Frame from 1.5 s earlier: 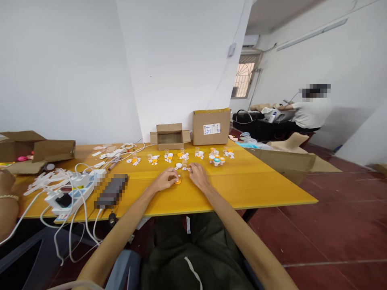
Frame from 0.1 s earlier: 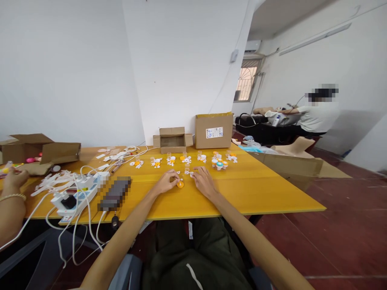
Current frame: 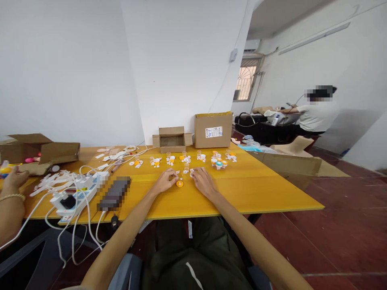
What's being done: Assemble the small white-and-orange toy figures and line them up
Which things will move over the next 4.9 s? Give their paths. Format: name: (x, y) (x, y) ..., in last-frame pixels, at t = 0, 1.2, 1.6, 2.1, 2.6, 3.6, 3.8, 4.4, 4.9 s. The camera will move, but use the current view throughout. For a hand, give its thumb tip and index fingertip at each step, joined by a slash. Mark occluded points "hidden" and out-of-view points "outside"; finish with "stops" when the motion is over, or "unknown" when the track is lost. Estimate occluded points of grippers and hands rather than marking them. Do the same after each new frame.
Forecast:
right hand: (193, 176)/(189, 178) (195, 171)/(188, 171) (188, 168)/(183, 164) (183, 173)/(178, 165) (186, 175)/(181, 175) (189, 176)/(183, 176) (189, 177)/(183, 176) (189, 175)/(186, 175) (186, 177)/(181, 175)

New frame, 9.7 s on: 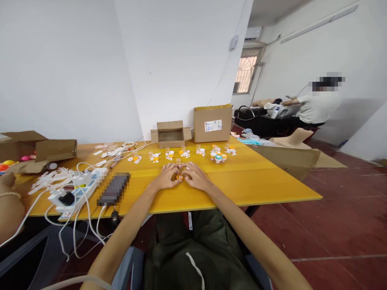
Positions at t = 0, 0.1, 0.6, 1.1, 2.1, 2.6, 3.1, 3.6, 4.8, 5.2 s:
left hand: (182, 180)/(180, 177) (182, 181)/(179, 178) (175, 174)/(177, 174) (174, 172)/(177, 175) (182, 172)/(182, 172) (181, 180)/(182, 177) stops

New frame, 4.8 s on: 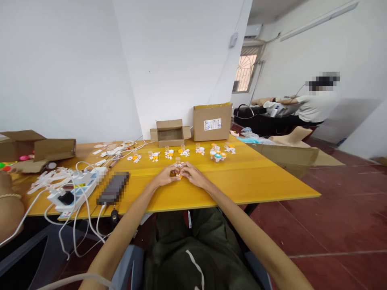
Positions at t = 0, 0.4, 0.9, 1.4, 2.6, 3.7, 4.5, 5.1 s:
right hand: (180, 174)/(179, 177) (178, 175)/(179, 177) (179, 175)/(179, 176) (179, 175)/(178, 176) (180, 176)/(176, 178) (187, 165)/(185, 168) (179, 175)/(179, 178) (179, 175)/(179, 177)

